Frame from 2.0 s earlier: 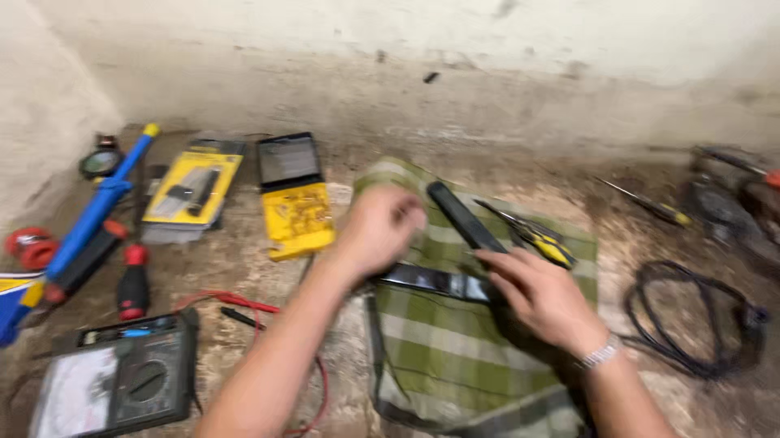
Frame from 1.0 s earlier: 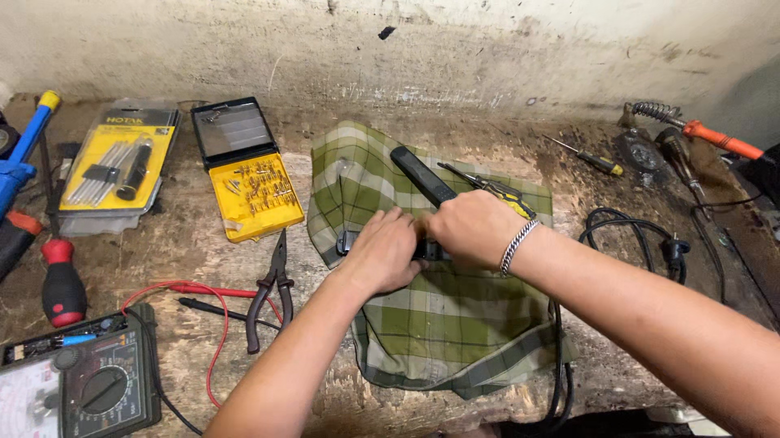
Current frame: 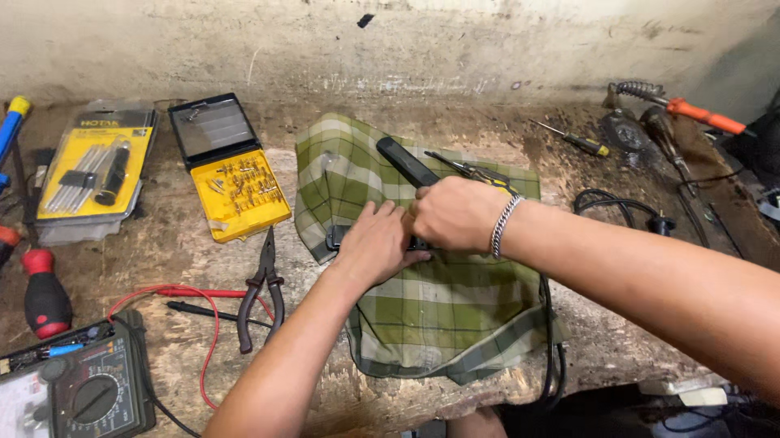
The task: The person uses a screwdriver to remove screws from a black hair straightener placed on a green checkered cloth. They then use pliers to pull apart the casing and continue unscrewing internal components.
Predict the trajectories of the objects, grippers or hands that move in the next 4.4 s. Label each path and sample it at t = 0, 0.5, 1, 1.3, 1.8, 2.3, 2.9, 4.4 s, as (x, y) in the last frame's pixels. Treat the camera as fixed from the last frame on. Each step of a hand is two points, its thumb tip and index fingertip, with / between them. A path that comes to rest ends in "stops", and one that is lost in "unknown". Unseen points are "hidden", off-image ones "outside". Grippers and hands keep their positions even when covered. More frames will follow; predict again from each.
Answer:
right hand: (427, 226)/(436, 232) (423, 230)/(437, 225) (421, 218)/(441, 220) (427, 220)/(442, 217) (426, 226)/(434, 222) (437, 218)/(440, 219) (424, 222)/(442, 223) (409, 220)/(406, 202)

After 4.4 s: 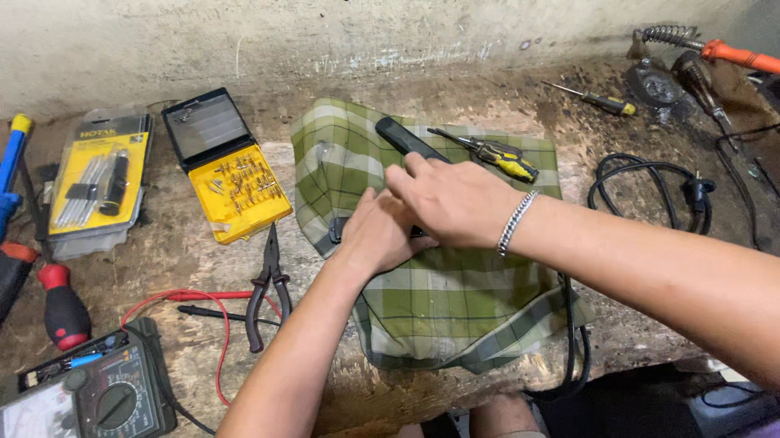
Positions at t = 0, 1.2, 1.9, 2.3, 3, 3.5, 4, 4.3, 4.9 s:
black hair straightener: (423, 230) (432, 224) (432, 227) (423, 225) (443, 223) (462, 221) (459, 225) (462, 224) (465, 222)
small orange-handled screwdriver: hidden (437, 206) hidden hidden (485, 160) (519, 148) (515, 146) (531, 138) (527, 139)
left hand: (434, 242)/(421, 216) (432, 243)/(416, 210) (437, 245)/(422, 208) (435, 246)/(422, 210) (429, 222)/(427, 209) (433, 220)/(427, 210) (427, 220)/(440, 197) (443, 219)/(432, 202) (439, 204)/(435, 200)
right hand: (406, 208)/(401, 189) (431, 187)/(445, 174) (432, 208)/(425, 197) (430, 203)/(438, 206) (480, 159)/(457, 134) (510, 151)/(502, 121) (513, 150)/(503, 125) (527, 142)/(523, 112) (524, 143)/(518, 112)

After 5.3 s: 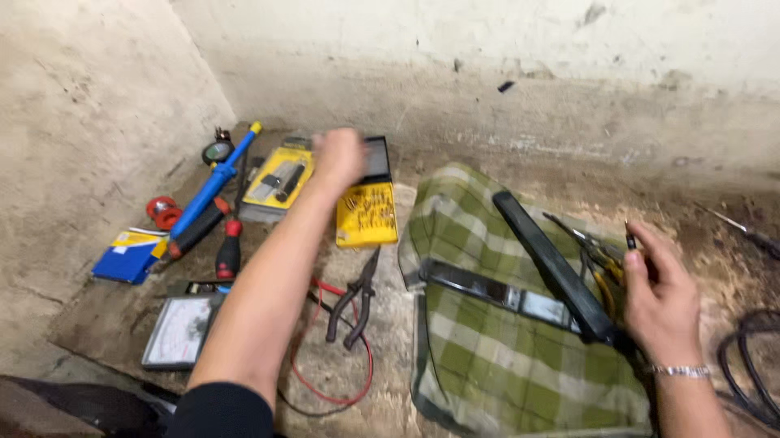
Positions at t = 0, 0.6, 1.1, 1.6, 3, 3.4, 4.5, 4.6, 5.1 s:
black hair straightener: (522, 301) (522, 301) (557, 311) (561, 311) (553, 309) stops
small orange-handled screwdriver: (635, 251) (624, 258) (615, 263) (602, 275) hidden hidden hidden hidden hidden
left hand: (357, 151)/(360, 156) (361, 147)/(358, 136) (544, 287)/(535, 270) (547, 280)/(549, 269) (571, 338)/(541, 298) (567, 341)/(542, 289) (569, 335)/(551, 294) (566, 335)/(551, 294) (563, 338)/(549, 298)
right hand: (632, 255)/(632, 225) (620, 255)/(617, 228) (608, 270)/(609, 244) (570, 287)/(583, 263) (635, 333)/(613, 305) (606, 328)/(597, 331) (605, 331)/(602, 336) (599, 327)/(604, 331) (601, 330)/(598, 319)

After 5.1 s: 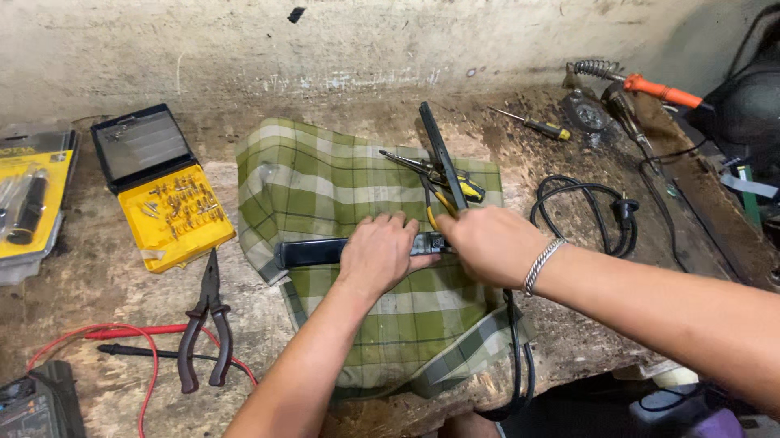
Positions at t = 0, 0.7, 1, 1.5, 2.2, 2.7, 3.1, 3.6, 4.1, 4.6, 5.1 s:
right hand: (460, 244)/(455, 234) (466, 235)/(474, 237) (463, 229)/(482, 244) (468, 238)/(466, 238) (475, 243)/(463, 238) (467, 241)/(461, 235) (477, 255)/(458, 249) (460, 236)/(470, 232) (470, 254)/(462, 246) (462, 236)/(476, 243) (470, 231)/(481, 234)

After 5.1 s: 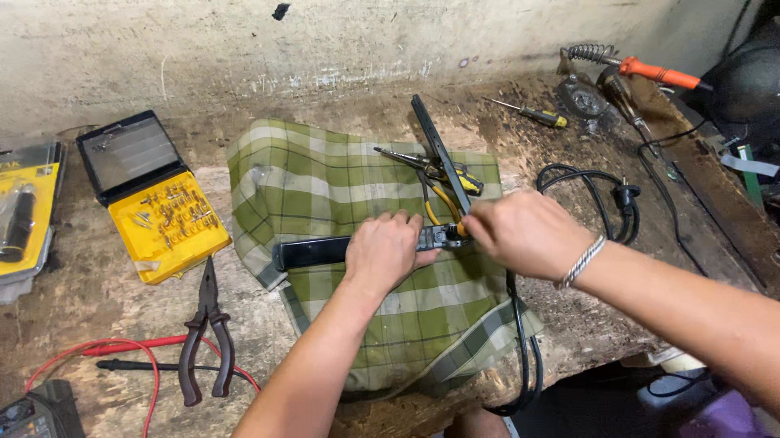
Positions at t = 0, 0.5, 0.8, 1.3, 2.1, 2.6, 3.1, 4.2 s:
small orange-handled screwdriver: (462, 227) (461, 228) (461, 228) (456, 228) hidden hidden (510, 168) (505, 206)
left hand: (439, 259)/(414, 224) (438, 259)/(414, 226) (438, 258)/(414, 225) (438, 258)/(415, 224) (438, 256)/(412, 229) (438, 256)/(415, 218) (448, 243)/(445, 228) (436, 256)/(418, 232)
right hand: (470, 226)/(481, 228) (463, 232)/(473, 222) (465, 230)/(480, 219) (459, 239)/(466, 229) (476, 229)/(460, 226) (479, 217)/(455, 198) (500, 180)/(489, 151) (412, 183)/(410, 171)

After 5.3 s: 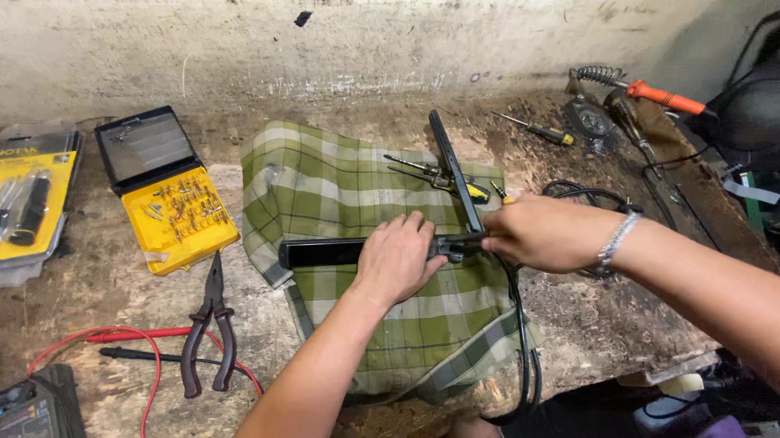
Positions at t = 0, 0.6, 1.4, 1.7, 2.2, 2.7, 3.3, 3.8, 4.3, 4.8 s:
small orange-handled screwdriver: (507, 200) (507, 200) (507, 200) (507, 200) (507, 200) (507, 200) hidden hidden (515, 216) hidden
yellow-handled cutting pliers: (478, 238) (471, 230) (475, 230) (475, 225) (450, 195) (524, 188) (461, 191) (410, 195) stops
left hand: (441, 263)/(427, 231) (440, 262)/(427, 231) (440, 263)/(430, 233) (439, 261)/(427, 233) (408, 209)/(409, 186) (114, 121)/(101, 129) (75, 92)/(78, 84) (419, 230)/(411, 214) (429, 266)/(419, 235) (426, 264)/(415, 238)
right hand: (486, 245)/(502, 251) (491, 218)/(493, 210) (479, 219)/(500, 213) (476, 225)/(493, 206) (449, 210)/(470, 209) (525, 181)/(511, 204) (496, 193)/(484, 204) (497, 171)/(495, 161) (508, 219)/(488, 196) (471, 263)/(467, 266)

